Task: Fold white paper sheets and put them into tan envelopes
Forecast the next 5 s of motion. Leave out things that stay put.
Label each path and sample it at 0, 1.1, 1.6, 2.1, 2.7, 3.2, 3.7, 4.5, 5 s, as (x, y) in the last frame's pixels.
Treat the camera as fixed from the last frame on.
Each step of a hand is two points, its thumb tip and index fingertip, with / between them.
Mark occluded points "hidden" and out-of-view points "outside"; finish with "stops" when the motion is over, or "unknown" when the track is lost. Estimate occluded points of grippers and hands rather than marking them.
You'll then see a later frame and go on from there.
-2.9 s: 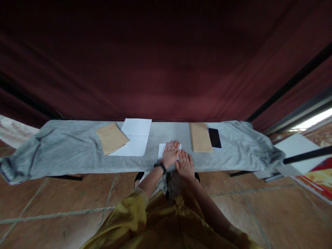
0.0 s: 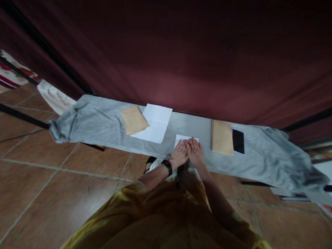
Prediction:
tan envelope: (134, 120) (134, 120) (134, 120) (134, 120) (131, 119) (127, 117) (149, 123) (154, 126) (154, 126)
left hand: (189, 154)/(190, 145) (184, 145)/(183, 137) (181, 144)/(177, 136) (167, 141)/(168, 134) (136, 131)/(137, 131) (131, 126)/(130, 131) (153, 137)/(155, 136) (188, 149)/(184, 139) (184, 149)/(181, 138)
right hand: (189, 148)/(187, 141) (188, 147)/(190, 140) (191, 147)/(196, 140) (185, 147)/(187, 140) unknown

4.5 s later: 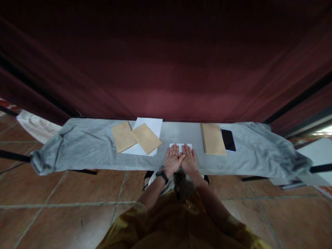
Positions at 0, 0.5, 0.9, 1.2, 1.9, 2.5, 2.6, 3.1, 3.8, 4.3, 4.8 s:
tan envelope: (146, 138) (146, 138) (146, 138) (146, 138) (146, 138) (159, 144) (158, 145) (150, 149) (151, 149) (159, 156) (165, 161)
left hand: (183, 156)/(178, 147) (179, 156)/(175, 146) (179, 157)/(176, 147) (179, 157)/(176, 148) (164, 151)/(164, 144) (164, 161)/(166, 160) (166, 164)/(168, 163) (166, 165)/(170, 154) (163, 167)/(167, 164) (170, 173)/(172, 152) (176, 173)/(182, 155)
right hand: (183, 156)/(182, 147) (190, 156)/(193, 148) (182, 155)/(182, 147) (185, 155)/(187, 146) (187, 155)/(189, 146) (175, 152)/(173, 151) (170, 155)/(169, 154) (172, 156)/(172, 155) (165, 155)/(166, 157) (176, 161)/(175, 157) (182, 166)/(180, 162)

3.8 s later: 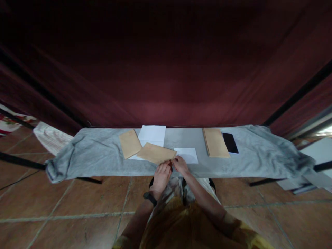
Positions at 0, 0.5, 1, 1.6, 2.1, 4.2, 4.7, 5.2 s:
tan envelope: (157, 154) (165, 160) (171, 165) (177, 165) (177, 167) (190, 193) (186, 189) (166, 176)
left hand: (170, 170)/(173, 167) (176, 176)/(177, 155) (182, 176)/(187, 157) (184, 178)/(193, 162) (184, 178)/(193, 161) (179, 201)/(189, 184) (180, 198)/(191, 184) (167, 184)/(171, 168)
right hand: (171, 159)/(172, 161) (182, 164)/(180, 160) (187, 168)/(185, 165) (193, 168)/(191, 165) (198, 167)/(200, 166) (179, 190)/(174, 177) unknown

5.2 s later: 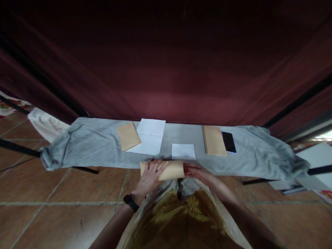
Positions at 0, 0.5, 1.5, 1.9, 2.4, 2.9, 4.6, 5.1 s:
folded white paper sheet: (183, 151) (183, 151) (188, 147) (181, 156) (187, 152) (184, 159) hidden hidden
tan envelope: (162, 170) (154, 164) (154, 164) (155, 165) (156, 164) (156, 166) (168, 161) (176, 148)
left hand: (163, 178)/(168, 163) (155, 173)/(153, 156) (156, 174)/(153, 156) (157, 175)/(154, 157) (157, 174)/(156, 156) (157, 175)/(156, 156) (167, 170)/(172, 153) (166, 163)/(159, 156)

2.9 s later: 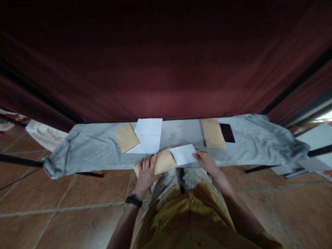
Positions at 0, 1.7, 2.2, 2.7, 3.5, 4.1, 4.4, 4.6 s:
tan envelope: (156, 164) (167, 158) (174, 145) (178, 138) (176, 140) stops
left hand: (158, 173)/(155, 155) (167, 167)/(170, 150) (166, 161)/(158, 154) (179, 149)/(179, 148) (179, 142)/(178, 134) (184, 139)/(184, 133) (184, 146)/(185, 139) (184, 153)/(186, 145)
right hand: (194, 155)/(193, 157) (185, 157)/(184, 153) (188, 151)/(186, 151) (190, 151)/(189, 152) (187, 154)/(182, 151) stops

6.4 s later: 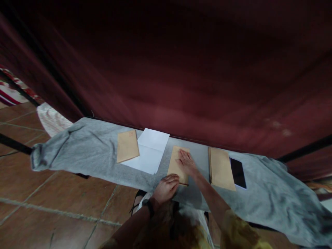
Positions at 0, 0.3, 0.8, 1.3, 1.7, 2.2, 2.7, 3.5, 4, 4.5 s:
tan envelope: (178, 165) (179, 165) (179, 165) (180, 165) (179, 167) (179, 164) (181, 165) (180, 167) (190, 161) (188, 168)
left hand: (178, 185)/(182, 184) (178, 184)/(182, 184) (178, 185)/(182, 183) (176, 185)/(182, 182) (177, 193)/(182, 184) (189, 171)/(188, 161) (191, 163)/(190, 154) (171, 179)/(170, 167) (184, 179)/(184, 168) (175, 182)/(177, 173)
right hand: (179, 161)/(178, 152) (180, 169)/(178, 160) (184, 187)/(180, 181) (186, 185)/(182, 182) (181, 196)/(180, 185) (179, 195)/(178, 186) (180, 195)/(178, 184) (180, 194)/(178, 184) (186, 180)/(182, 178) (186, 184)/(178, 188)

